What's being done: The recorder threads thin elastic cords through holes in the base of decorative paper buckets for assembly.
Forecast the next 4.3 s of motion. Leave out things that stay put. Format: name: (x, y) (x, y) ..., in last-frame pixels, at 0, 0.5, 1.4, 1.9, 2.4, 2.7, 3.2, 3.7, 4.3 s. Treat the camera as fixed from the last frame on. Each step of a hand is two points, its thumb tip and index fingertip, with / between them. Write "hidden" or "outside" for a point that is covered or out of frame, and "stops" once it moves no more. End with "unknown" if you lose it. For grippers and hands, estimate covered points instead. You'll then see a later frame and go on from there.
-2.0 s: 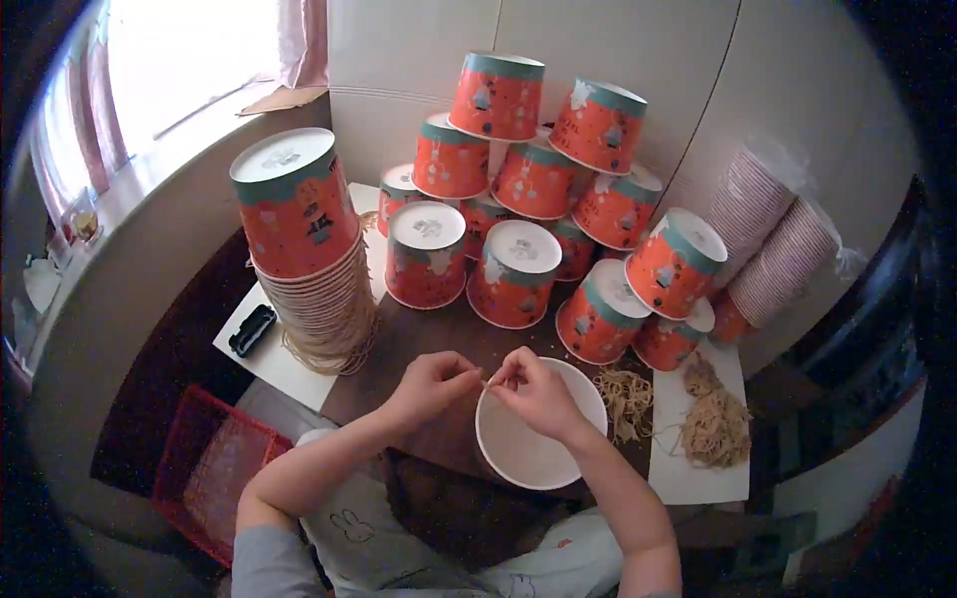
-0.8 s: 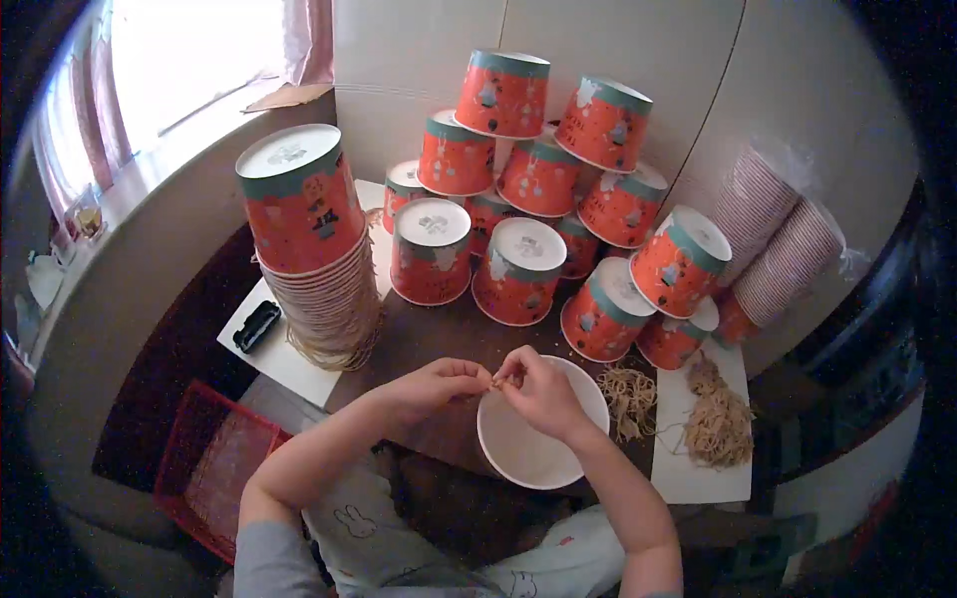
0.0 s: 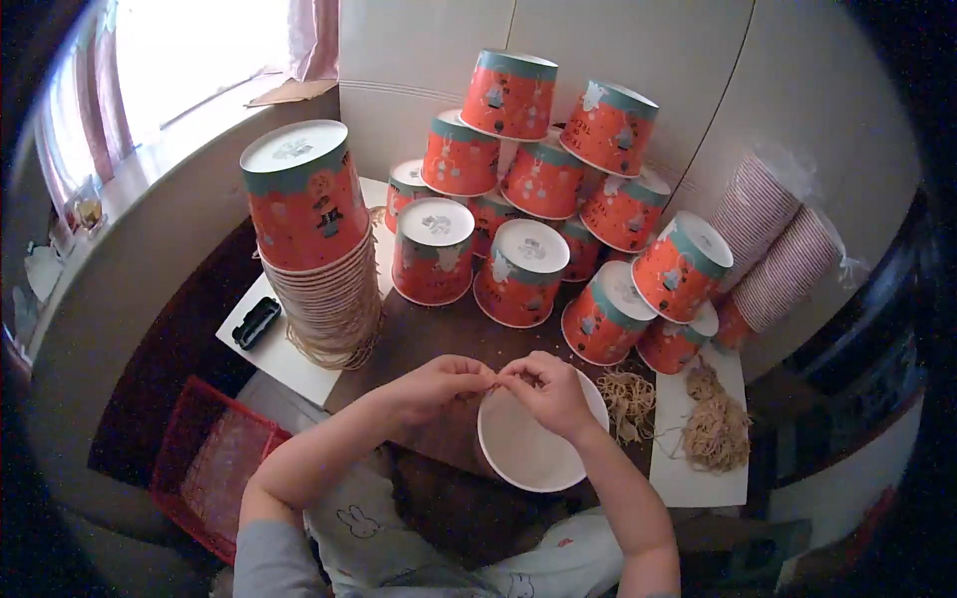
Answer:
thin tan cord: (498, 380) (498, 379) (497, 376) (499, 376) (501, 374) (506, 364) (529, 359) (545, 357) (663, 366)
left hand: (492, 378)/(499, 384) (491, 378)/(498, 384) (490, 372)/(489, 372) (483, 366)/(485, 367) (494, 380)/(493, 365) (490, 383)/(487, 374) (483, 387)/(483, 377) (487, 384)/(482, 376) (481, 359)/(476, 347)
right hand: (503, 382)/(506, 374) (504, 383)/(504, 375) (507, 379)/(509, 375) (508, 381)/(510, 380) (508, 376)/(510, 375) (513, 371)/(515, 361) (568, 353)/(570, 334) (587, 359)/(584, 343) (777, 372)/(772, 356)

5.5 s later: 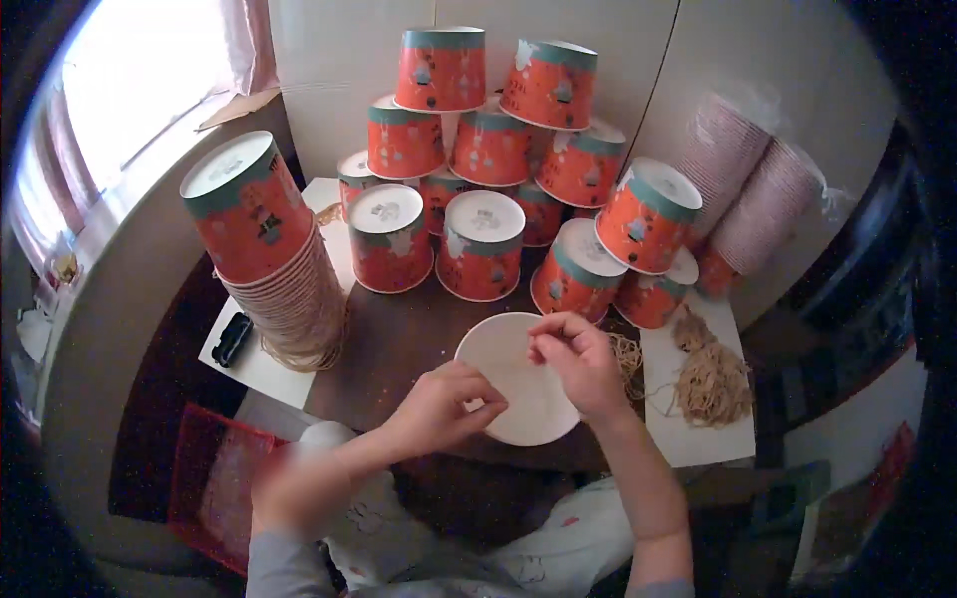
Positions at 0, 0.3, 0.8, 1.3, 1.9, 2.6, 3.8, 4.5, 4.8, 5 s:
orange paper bucket with teal band: (519, 380) (517, 380) (521, 378) (518, 383) (526, 394) (526, 393) (530, 367) stops
thin tan cord: (526, 356) (519, 362) (503, 406) (500, 424) (493, 449) (492, 452) (499, 418) (498, 416) (503, 394) (512, 394)
left hand: (507, 415)/(506, 407) (487, 414)/(482, 407) (485, 418)/(477, 410) (463, 442)/(470, 432) (457, 458)/(463, 450) (459, 455)/(467, 447) (482, 422)/(481, 413) (462, 436)/(463, 431) (449, 393)/(462, 386) (493, 405)/(503, 388)
right hand: (549, 338)/(542, 330) (533, 379)/(524, 359) (500, 411)/(499, 402) (508, 425)/(505, 417) (500, 446)/(501, 439) (504, 452)/(503, 444) (509, 427)/(498, 412) (513, 416)/(506, 390) (534, 397)/(526, 385) (535, 393)/(526, 391)

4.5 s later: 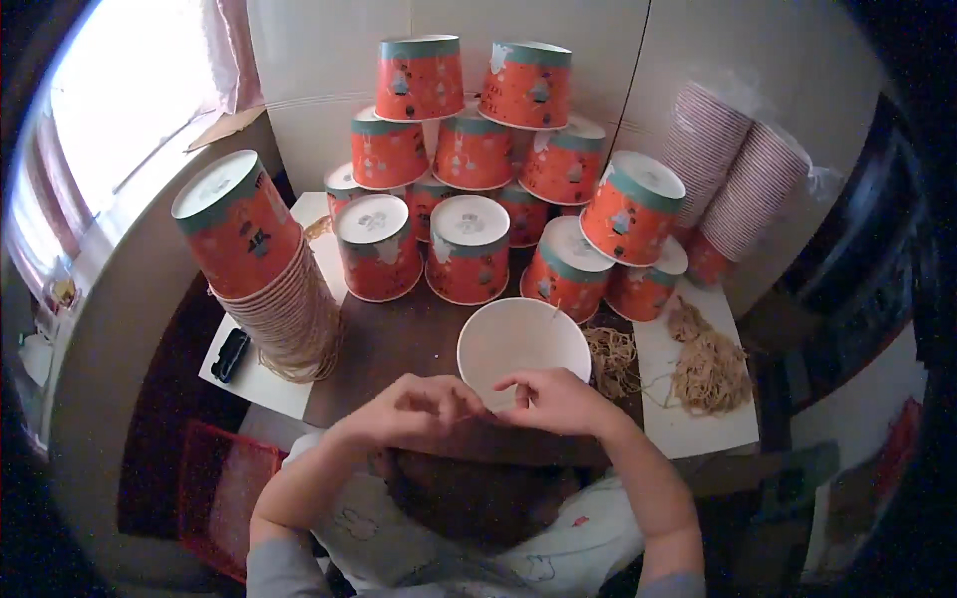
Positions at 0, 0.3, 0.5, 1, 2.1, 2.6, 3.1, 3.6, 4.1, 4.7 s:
thin tan cord: (490, 414) (493, 391) (502, 392) (498, 390) (490, 397) (478, 414) (480, 392) (480, 403) (477, 402) (485, 405)
left hand: (455, 435)/(456, 430) (438, 394)/(451, 386) (484, 404)/(494, 386) (483, 389)/(490, 381) (478, 386)/(483, 386) (475, 396)/(476, 394) (480, 396)/(470, 386) (464, 409)/(455, 393) (463, 411)/(469, 400) (462, 416)/(470, 404)
right hand: (506, 413)/(498, 388) (525, 393)/(517, 381) (524, 389)/(515, 387) (535, 385)/(518, 390) (524, 386)/(528, 380) (487, 430)/(492, 422) (487, 407)/(491, 389) (489, 402)/(499, 388) stops

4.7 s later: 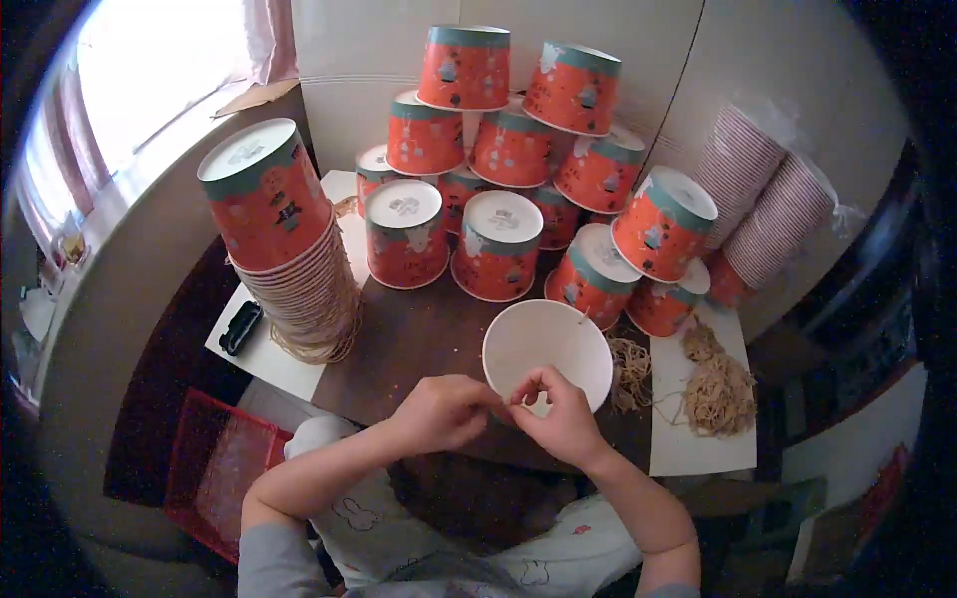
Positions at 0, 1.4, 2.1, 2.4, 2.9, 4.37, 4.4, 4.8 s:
thin tan cord: (507, 405) (509, 406) (517, 403) (514, 399) (511, 397) (548, 380) (551, 379) (573, 390)
left hand: (483, 414)/(493, 403) (500, 407)/(506, 413) (506, 406)/(512, 401) (504, 403)/(503, 394) (487, 388)/(489, 380) (503, 416)/(497, 407) stops
right hand: (514, 408)/(523, 391) (522, 407)/(522, 389) (519, 402)/(524, 395) (523, 398)/(524, 391) (524, 395)/(525, 389) (552, 370)/(569, 347) (562, 364)/(580, 342) (594, 375)/(607, 354)

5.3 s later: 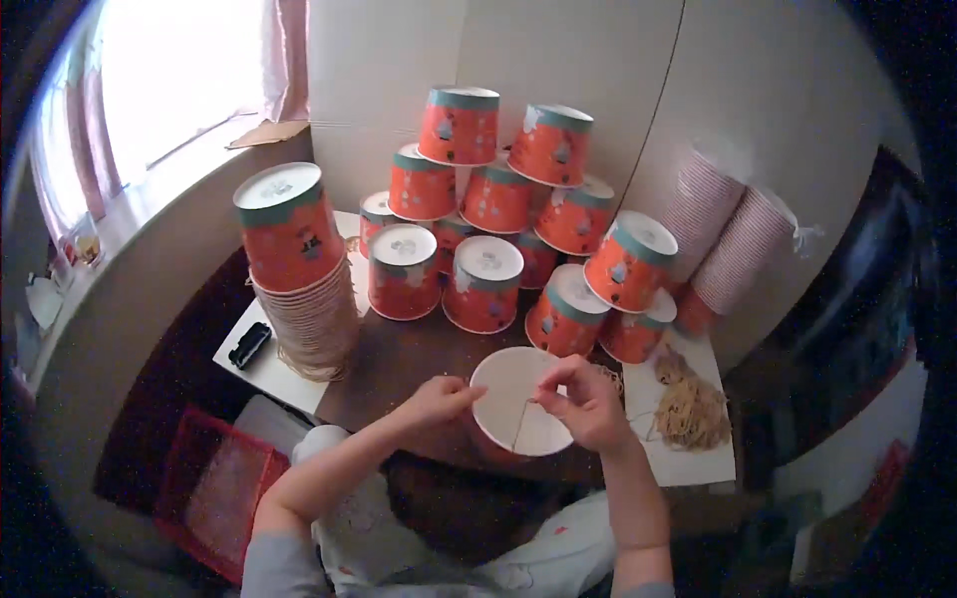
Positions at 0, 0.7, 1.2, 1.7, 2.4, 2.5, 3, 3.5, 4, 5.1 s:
orange paper bucket with teal band: (523, 404) (251, 130) (284, 193) (284, 220) stops
orange paper bucket with teal band: (404, 272) (404, 272) (404, 272) (404, 272) (404, 272) (412, 280) (434, 333) (532, 380) (515, 413) (525, 423)
thin tan cord: (522, 423) (268, 274) (306, 298) hidden hidden hidden hidden hidden hidden hidden
left hand: (479, 388)/(466, 390) (206, 195)/(201, 200) (249, 249)/(247, 242) (281, 206)/(268, 176) (407, 273)/(402, 262) (408, 280)/(404, 271) (405, 316)/(403, 305) (462, 349)/(468, 353) (478, 367)/(486, 357) (472, 376)/(473, 381)
right hand: (543, 396)/(551, 380) (317, 338)/(308, 325) (332, 341)/(326, 318) (433, 456)/(417, 433) (507, 439)/(502, 418) (516, 436)/(512, 416) (544, 403)/(546, 382) (583, 380)/(578, 363) (572, 395)/(568, 389) (597, 412)/(558, 380)

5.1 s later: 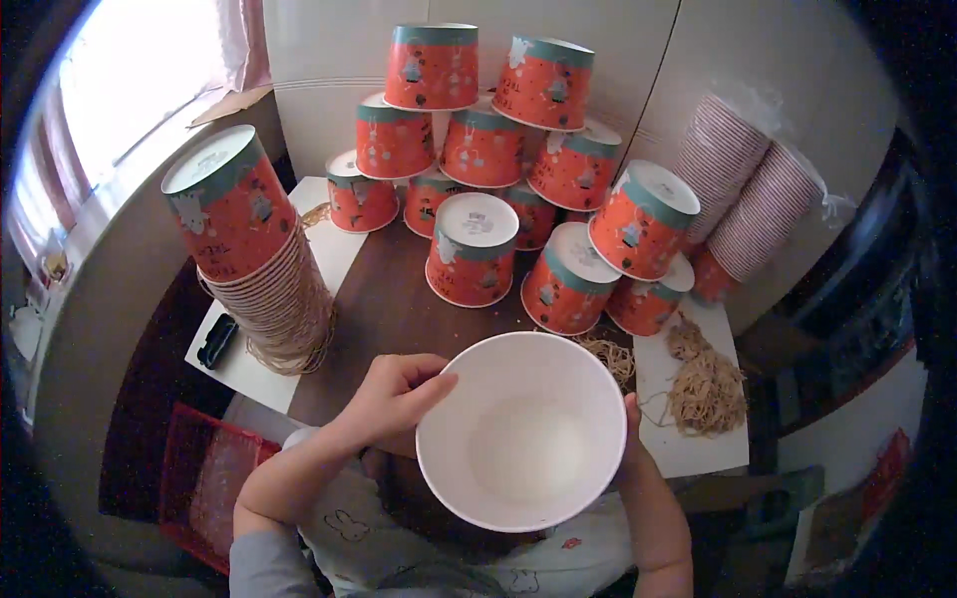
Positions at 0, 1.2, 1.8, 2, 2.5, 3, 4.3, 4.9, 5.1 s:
orange paper bucket with teal band: (520, 431) (474, 491) (494, 513) (488, 505) (497, 420) (498, 419) (519, 421) stops
thin tan cord: hidden hidden hidden hidden hidden (589, 344) (735, 252) (572, 393) (570, 395)
left hand: (454, 376)/(456, 378) (470, 417)/(464, 403) (492, 475)/(491, 460) (486, 467)/(486, 454) (441, 379)/(434, 368) (441, 385)/(438, 365) (457, 397)/(462, 379) (439, 399)/(457, 388) (441, 401)/(457, 390)
right hand: (609, 420)/(560, 369) (537, 492)/(515, 414) (514, 481)/(514, 470) (518, 457)/(519, 450) (586, 361)/(589, 355) (582, 341)/(586, 338) (824, 104)/(817, 103) (477, 396)/(478, 390) (470, 397)/(471, 390)

